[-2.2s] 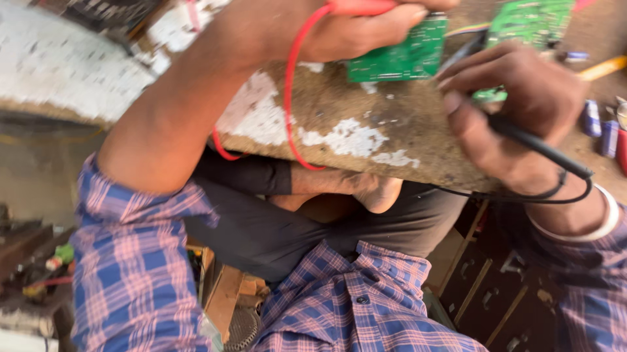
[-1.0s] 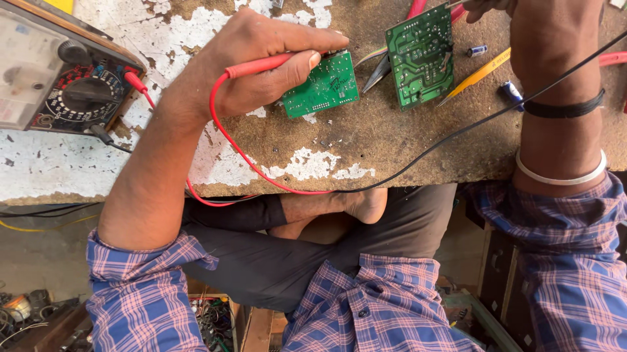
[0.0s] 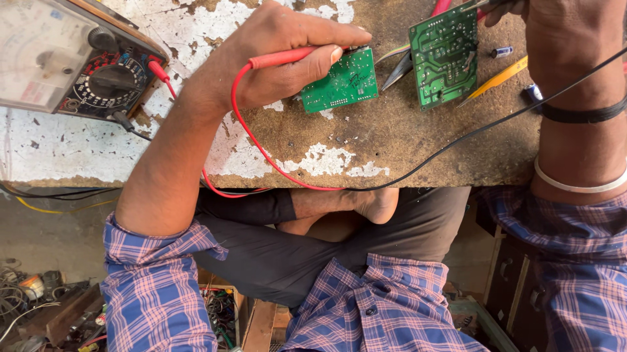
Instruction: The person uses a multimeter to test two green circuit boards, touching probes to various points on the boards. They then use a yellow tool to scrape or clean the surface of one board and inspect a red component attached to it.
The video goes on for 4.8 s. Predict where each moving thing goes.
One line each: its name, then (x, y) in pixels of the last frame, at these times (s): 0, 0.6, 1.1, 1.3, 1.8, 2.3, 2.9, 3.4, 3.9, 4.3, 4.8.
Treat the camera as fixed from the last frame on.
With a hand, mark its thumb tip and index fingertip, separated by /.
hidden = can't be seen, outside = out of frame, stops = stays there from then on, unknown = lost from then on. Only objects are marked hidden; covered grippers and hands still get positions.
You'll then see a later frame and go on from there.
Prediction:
red multimeter probe: (287, 57) (287, 54) (330, 53) (322, 55) (296, 71) (296, 77) (296, 77) (295, 84) (299, 80) (308, 75) (304, 75)
black multimeter probe: (498, 1) outside outside outside outside outside outside (523, 7) outside (593, 9) (591, 5)
left hand: (329, 58)/(355, 39) (332, 57)/(355, 39) (360, 59)/(381, 2) (348, 65)/(371, 1) (327, 84)/(350, 23) (331, 88)/(354, 27) (335, 84)/(360, 26) (329, 94)/(354, 42) (338, 87)/(365, 41) (345, 80)/(377, 34) (342, 81)/(373, 34)
right hand: outside/(508, 22) outside/(500, 28) outside/(470, 20) outside/(469, 19) outside/(493, 4) outside/(489, 9) outside/(495, 0) outside/(477, 16) outside/(506, 7) outside/(509, 22) outside/(506, 14)

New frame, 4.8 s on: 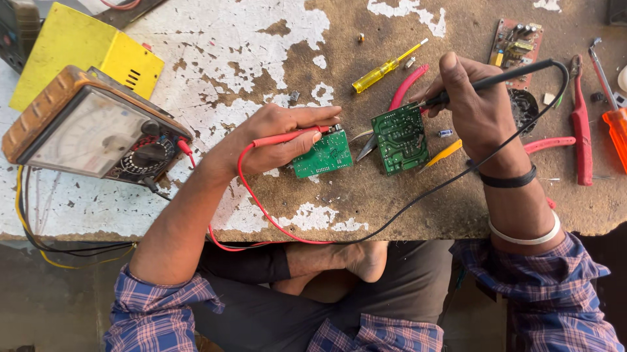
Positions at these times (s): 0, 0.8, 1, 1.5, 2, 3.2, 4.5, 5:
black multimeter probe: (475, 86) (460, 83) (451, 85) (437, 95) (441, 94) (452, 100) (443, 118) (443, 116)
right hand: (450, 59)/(428, 94) (438, 63)/(423, 95) (441, 70)/(425, 89) (451, 77)/(434, 89) (448, 86)/(433, 98) (428, 91)/(419, 106) (386, 118)/(400, 127) (386, 115)/(398, 128)

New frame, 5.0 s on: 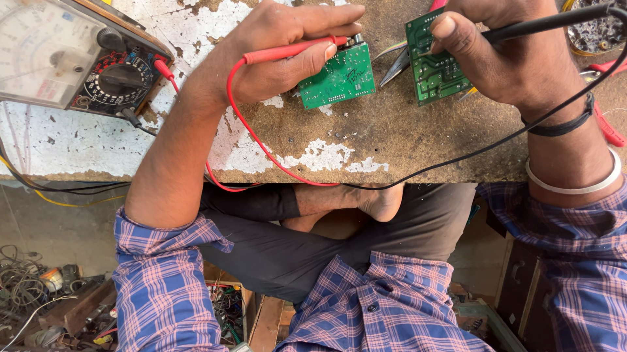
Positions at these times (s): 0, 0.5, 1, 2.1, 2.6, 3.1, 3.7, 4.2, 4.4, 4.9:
black multimeter probe: (519, 29) (508, 41) (508, 41) (527, 18) (524, 17) (505, 19) (489, 20) stops
left hand: (327, 54)/(348, 13) (331, 56)/(350, 14) (330, 55)/(350, 16) (329, 57)/(354, 21) stops
right hand: (435, 28)/(446, 49) (430, 49)/(453, 62) (431, 47)/(456, 63) (449, 34)/(459, 51) (462, 29)/(467, 45) unknown

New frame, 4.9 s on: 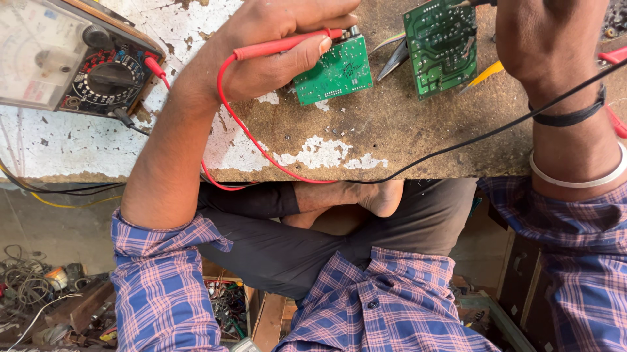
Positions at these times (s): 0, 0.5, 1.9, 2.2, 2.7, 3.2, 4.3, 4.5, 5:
black multimeter probe: (482, 2) (466, 8) (523, 1) (527, 4) (503, 128) (458, 114) stops
left hand: (317, 48)/(343, 9) (320, 51)/(341, 12) (314, 47)/(339, 4) (316, 51)/(339, 11) (314, 51)/(343, 6) (314, 47)/(341, 2) (312, 59)/(343, 10) stops
right hand: outside/(515, 9) outside/(487, 10) (478, 4)/(492, 3) (486, 10)/(505, 5) (482, 112)/(509, 96) (451, 118)/(455, 97) (455, 130)/(461, 101) (453, 131)/(457, 102) (457, 127)/(458, 102)

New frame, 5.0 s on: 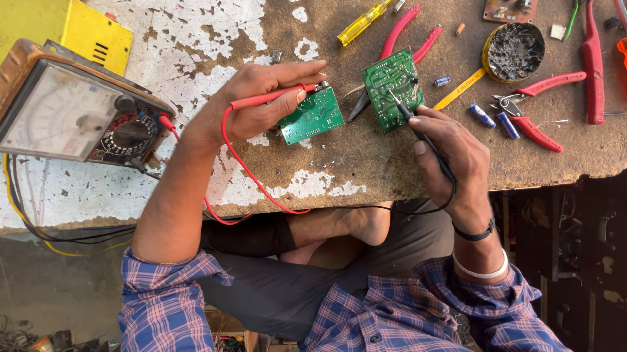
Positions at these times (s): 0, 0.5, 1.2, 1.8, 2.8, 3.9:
black multimeter probe: (421, 134) (426, 131) (441, 137) (437, 133) (453, 137) (458, 151)
right hand: (422, 141)/(418, 121) (425, 138)/(422, 118) (439, 140)/(439, 124) (435, 138)/(433, 124) (458, 137)/(451, 127) (459, 147)/(457, 131)

